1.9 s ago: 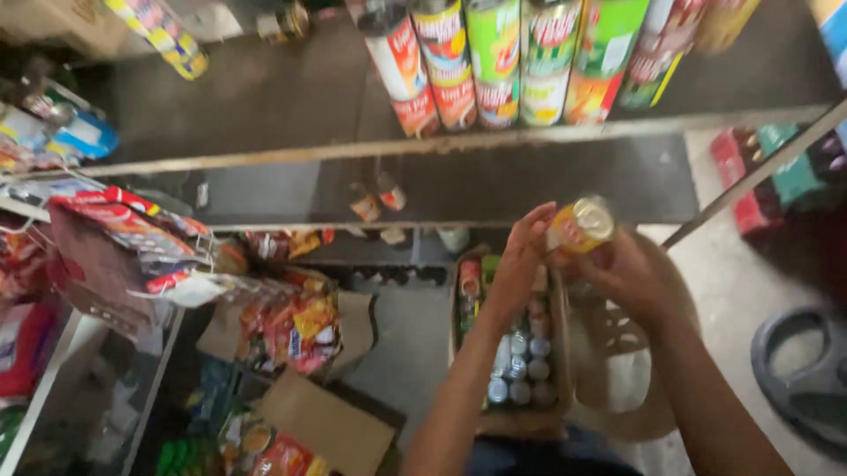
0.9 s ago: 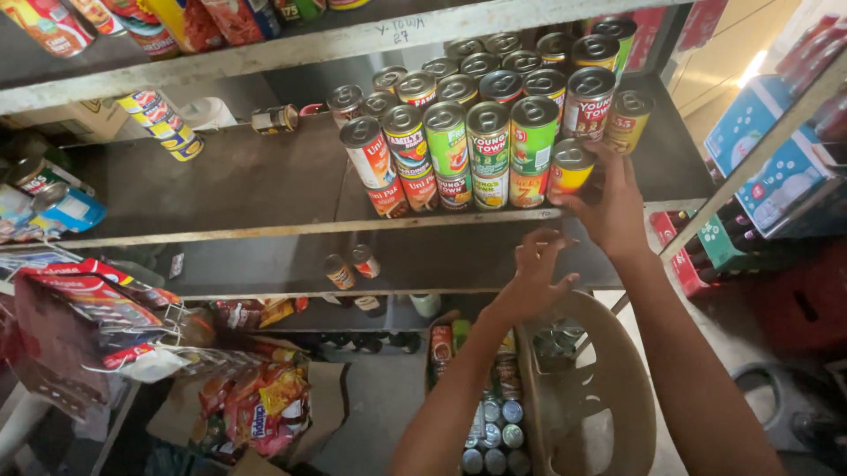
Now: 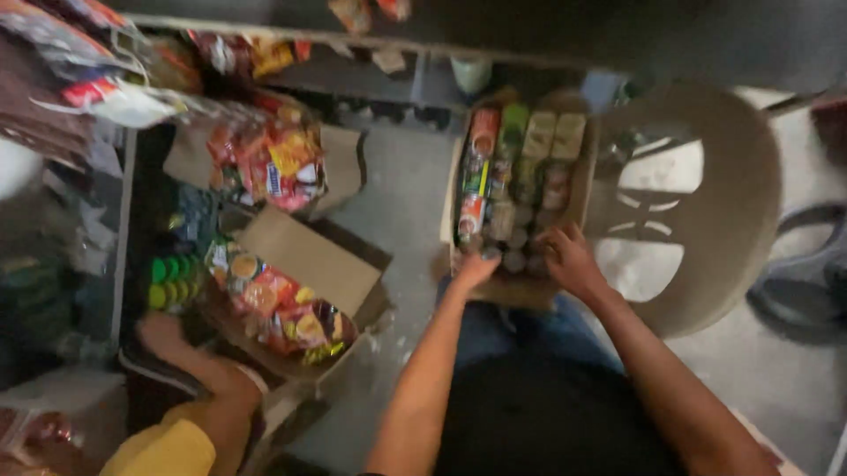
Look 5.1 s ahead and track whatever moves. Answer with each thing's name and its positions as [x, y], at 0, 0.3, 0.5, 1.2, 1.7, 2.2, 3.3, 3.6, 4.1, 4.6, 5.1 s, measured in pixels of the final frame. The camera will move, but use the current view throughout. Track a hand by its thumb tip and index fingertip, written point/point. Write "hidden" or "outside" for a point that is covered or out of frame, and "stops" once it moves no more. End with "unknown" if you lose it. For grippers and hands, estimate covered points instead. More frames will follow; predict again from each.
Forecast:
light green can: hidden hidden hidden [490, 240] [678, 97] hidden hidden hidden hidden hidden hidden
white and yellow Young's Town can: [500, 219] [500, 219] [500, 219] [500, 219] [500, 219] [500, 219] [500, 219] [500, 219] [506, 235] [483, 230] outside
left hand: [499, 256]/[467, 231] [488, 263]/[456, 229] [486, 259]/[444, 231] [492, 245]/[476, 226] [660, 122]/[667, 22] outside [530, 270]/[531, 249] [494, 259]/[493, 248] [470, 266]/[472, 257] [488, 219]/[494, 207] outside
right hand: [548, 249]/[544, 231] [521, 263]/[518, 254] [514, 258]/[512, 251] [507, 246]/[511, 238] [629, 160]/[718, 57] unknown

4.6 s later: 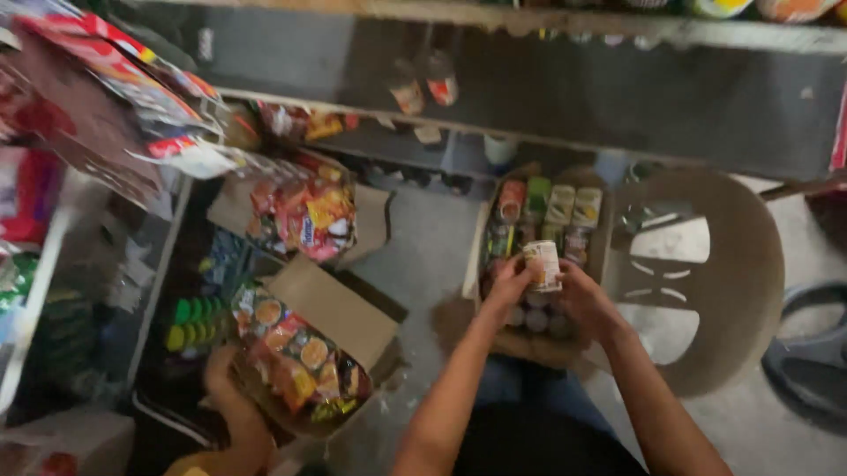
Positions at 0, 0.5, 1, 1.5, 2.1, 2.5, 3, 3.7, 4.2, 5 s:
white and yellow Young's Town can: [541, 266] [483, 29] outside outside stops
red Uni-Pak can: [512, 273] [512, 273] [512, 273] [512, 273] [522, 299] [519, 300] [507, 165] outside outside hidden
left hand: [538, 260]/[539, 252] [520, 68]/outside outside [561, 215]/[557, 179] [517, 323]/[526, 329] [506, 322]/[501, 319] [525, 179]/[521, 160] outside outside [560, 266]/[553, 241]
right hand: [567, 268]/[551, 261] [534, 137]/[547, 70] [517, 115]/[525, 39] [590, 207]/[597, 170] [521, 315]/[534, 310] [521, 316]/[520, 316] [513, 217]/[532, 169] [482, 122]/[487, 71] [483, 120]/[485, 63] [542, 297]/[547, 268]

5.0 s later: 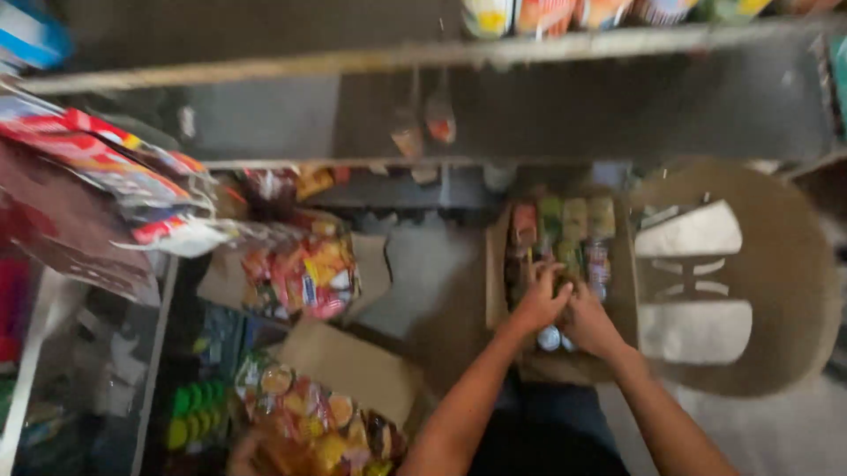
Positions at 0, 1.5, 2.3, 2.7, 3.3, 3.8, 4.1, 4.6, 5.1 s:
red Uni-Pak can: [524, 223] [504, 272] [548, 230] [429, 54] [404, 9] hidden hidden hidden hidden
left hand: [570, 286]/[557, 262] [506, 292]/[522, 291] [518, 207]/[554, 217] [479, 105]/[424, 33] [465, 60]/outside [559, 330]/[538, 297] [526, 350]/[521, 346] [523, 355]/[509, 353] [503, 320]/[516, 328]
right hand: [558, 318]/[557, 289] [519, 310]/[519, 273] [554, 240]/[564, 217] [495, 97]/[511, 33] [510, 189]/[501, 167] [575, 346]/[568, 333] [567, 374]/[554, 362] [520, 330]/[513, 324] [539, 336]/[536, 314]

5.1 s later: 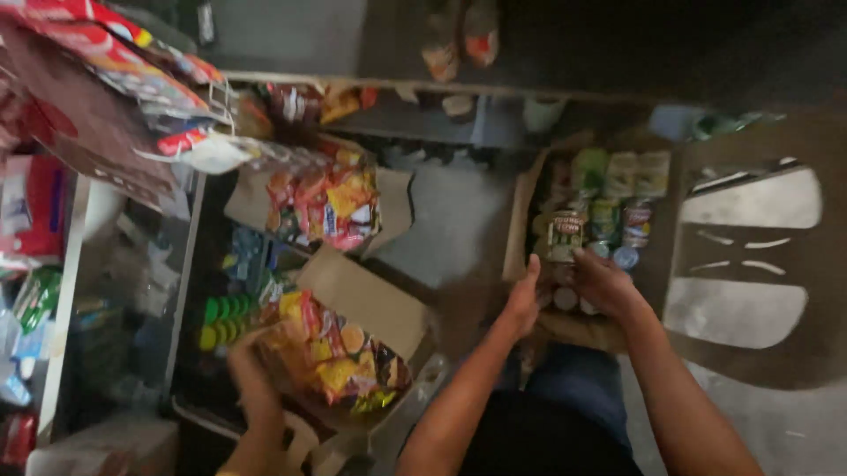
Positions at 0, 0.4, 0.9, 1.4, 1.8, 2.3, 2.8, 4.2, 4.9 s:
dark green Young's Town can: [565, 235] [556, 91] outside outside hidden hidden hidden hidden hidden
bright green 555 can: [589, 172] [589, 172] [589, 172] [589, 172] [589, 172] [589, 172] [589, 172] outside outside
left hand: [536, 257]/[548, 266] [570, 118]/[556, 73] outside outside [523, 16]/outside [589, 282]/[585, 272] [555, 251]/[563, 250] outside outside
right hand: [571, 276]/[571, 253] [582, 146]/[581, 87] [506, 58]/outside [500, 85]/[479, 12] [531, 139]/[514, 100] [606, 303]/[628, 269] [620, 214]/[639, 168] [488, 43]/outside [483, 44]/outside

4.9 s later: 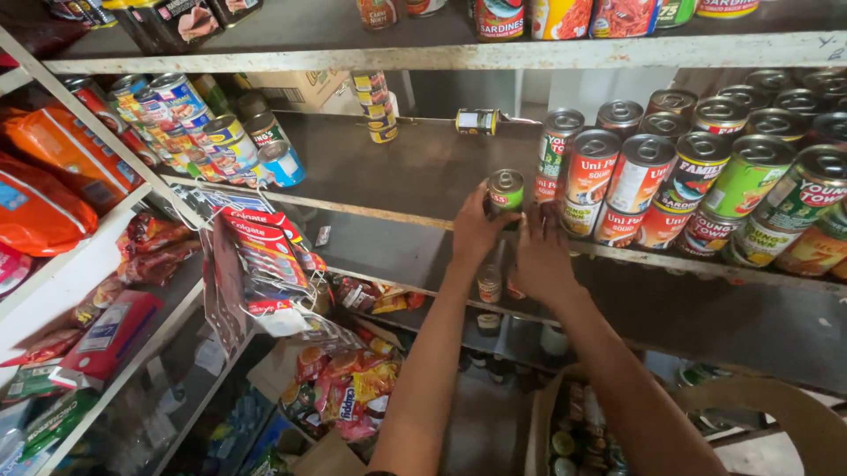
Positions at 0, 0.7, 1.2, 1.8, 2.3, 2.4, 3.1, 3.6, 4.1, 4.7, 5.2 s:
bright green 555 can: [506, 193] [535, 190] stops
white and green Young's Town can: [625, 396] [625, 396] [625, 396] [628, 413] [520, 205] [501, 159] [530, 159] [530, 161] [531, 158] [541, 152] [542, 137]
left hand: [519, 214]/[486, 177] [606, 342]/[596, 313] outside/[611, 457] [611, 430]/[586, 411] [553, 231]/[521, 199] [530, 181]/[501, 158] [541, 188]/[504, 154] [542, 190]/[507, 159] [541, 203]/[505, 164] [553, 200]/[514, 162] [549, 200]/[504, 157]
right hand: [519, 263]/[530, 213] [615, 405]/[604, 379] [659, 452]/[673, 411] [637, 439]/[637, 371] [576, 316]/[570, 281] [547, 303]/[537, 271] [537, 288]/[531, 255] [533, 285]/[529, 252] [535, 287]/[530, 253] [534, 296]/[531, 261] [539, 296]/[534, 260]

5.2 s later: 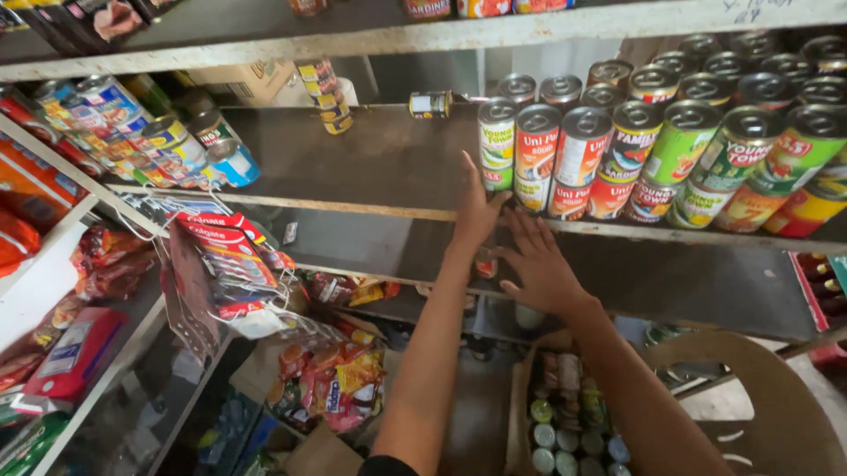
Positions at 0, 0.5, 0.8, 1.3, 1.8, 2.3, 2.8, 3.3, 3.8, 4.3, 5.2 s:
white and green Young's Town can: [634, 355] [634, 355] [634, 355] [627, 359] [617, 366] outside outside stops
dark-labelled sardine can: [592, 386] [592, 386] [592, 386] [592, 386] [592, 386] [592, 386] [592, 386] [592, 386] [592, 386] [620, 426] outside
left hand: [508, 191]/[462, 151] [593, 404]/[582, 369] [609, 421]/[607, 415] [574, 405]/[578, 398] [579, 345]/[607, 348] outside/[840, 258] [835, 326]/[829, 306] [581, 441]/[582, 435] [569, 453]/[571, 445] [580, 465]/[588, 469] outside
right hand: [504, 286]/[497, 252] [595, 421]/[591, 395] [639, 431]/[635, 398] [626, 376]/[621, 338] [607, 409]/[621, 336] outside outside outside/[653, 452] [592, 450]/[582, 451] [621, 454]/[626, 458] outside

